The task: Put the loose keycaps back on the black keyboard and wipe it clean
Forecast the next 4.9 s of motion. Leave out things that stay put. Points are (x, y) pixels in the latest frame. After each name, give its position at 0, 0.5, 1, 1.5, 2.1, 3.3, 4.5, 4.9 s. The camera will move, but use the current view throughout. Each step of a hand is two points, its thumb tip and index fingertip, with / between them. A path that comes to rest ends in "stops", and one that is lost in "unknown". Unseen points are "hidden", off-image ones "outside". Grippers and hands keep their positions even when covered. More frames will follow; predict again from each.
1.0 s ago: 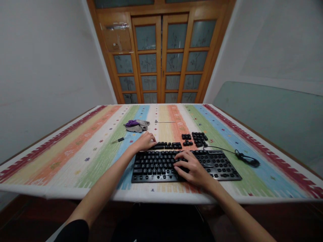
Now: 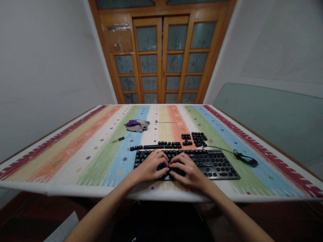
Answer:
left hand: (168, 170)/(168, 170) (168, 170)/(168, 170) (167, 172)/(168, 170) (167, 172)/(168, 171) (167, 171)/(168, 170) (168, 171)/(167, 172) (160, 142)/(159, 142) (159, 142)/(158, 142)
right hand: (171, 172)/(169, 169) (170, 172)/(168, 171) (170, 171)/(167, 170) (170, 171)/(167, 170) (171, 171)/(168, 173) (169, 174)/(168, 175) (180, 170)/(175, 166) (179, 169)/(175, 166)

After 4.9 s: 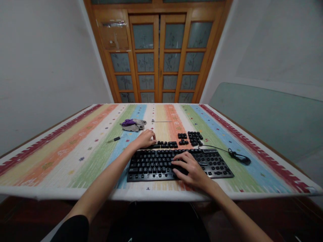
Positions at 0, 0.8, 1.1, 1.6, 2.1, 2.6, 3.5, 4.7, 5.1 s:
small black keycap: (155, 142) (168, 167) (169, 168) (168, 168) (168, 168) (168, 168) (169, 171) (166, 171) hidden
left hand: (155, 141)/(154, 141) (169, 169)/(169, 170) (169, 168)/(169, 169) (167, 171)/(168, 170) (168, 170)/(169, 170) (168, 171)/(168, 171) (167, 171)/(167, 170) (165, 171)/(162, 171) (165, 172)/(162, 171)
right hand: (175, 169)/(171, 165) (171, 172)/(168, 172) (171, 171)/(168, 171) (171, 170)/(168, 170) (171, 170)/(169, 171) (171, 170)/(169, 172) (171, 172)/(170, 175) (168, 170)/(167, 175) (168, 150)/(167, 153)

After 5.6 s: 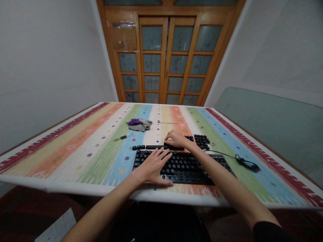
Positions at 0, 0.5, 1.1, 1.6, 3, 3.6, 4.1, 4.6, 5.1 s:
small black keycap: (166, 141) (165, 142) (173, 150) (174, 171) (174, 170) (174, 172) (174, 172) (174, 172) hidden
left hand: (173, 189)/(173, 155) (172, 186)/(172, 153) (170, 186)/(171, 154) (169, 185)/(170, 155) (173, 174)/(173, 173) (172, 174)/(174, 175) (173, 174)/(174, 175) stops
right hand: (166, 141)/(164, 143) (165, 143)/(165, 146) (175, 151)/(172, 151) (175, 173)/(172, 172) (177, 174)/(173, 175) (176, 175)/(172, 174) (176, 175)/(172, 175) (176, 176)/(172, 176) (172, 147)/(171, 150)

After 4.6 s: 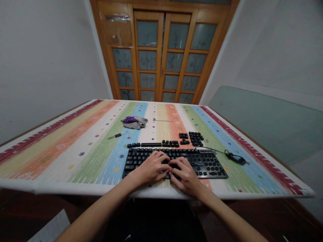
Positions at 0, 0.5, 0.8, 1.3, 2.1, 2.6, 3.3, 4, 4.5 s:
small black keycap: (164, 141) (164, 141) (164, 139) (164, 139) (172, 165) (172, 165) (173, 167) stops
right hand: (171, 172)/(167, 173) (167, 144)/(166, 147) (164, 139)/(164, 142) (163, 139)/(163, 139) (173, 168)/(172, 169) (175, 169)/(169, 166) (178, 171)/(173, 168) (177, 172)/(173, 171) (177, 173)/(172, 173)

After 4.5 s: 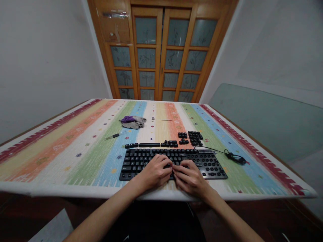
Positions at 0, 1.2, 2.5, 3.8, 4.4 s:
small black keycap: (166, 142) (166, 142) (178, 158) (175, 167) (175, 170)
right hand: (175, 174)/(170, 174) (175, 147)/(173, 149) (179, 158)/(177, 159) (178, 169)/(174, 168) (177, 173)/(174, 168)

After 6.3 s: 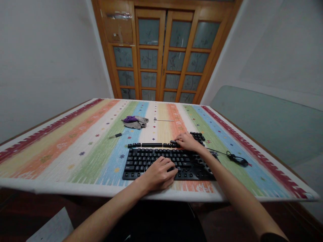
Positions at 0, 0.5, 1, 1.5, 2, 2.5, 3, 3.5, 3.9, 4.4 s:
long black shift keycap: (174, 142) (174, 142) (174, 141) (186, 158) (186, 168) stops
left hand: (175, 174)/(177, 172) (175, 175)/(177, 173) (175, 174)/(177, 173) (174, 174)/(177, 173) (181, 172)/(182, 170) (185, 169)/(183, 169) (185, 170)/(183, 170) (185, 170)/(183, 169) stops
right hand: (176, 140)/(174, 143) (177, 140)/(175, 141) (176, 140)/(175, 142) (190, 160)/(187, 158) (191, 170)/(186, 169) stops

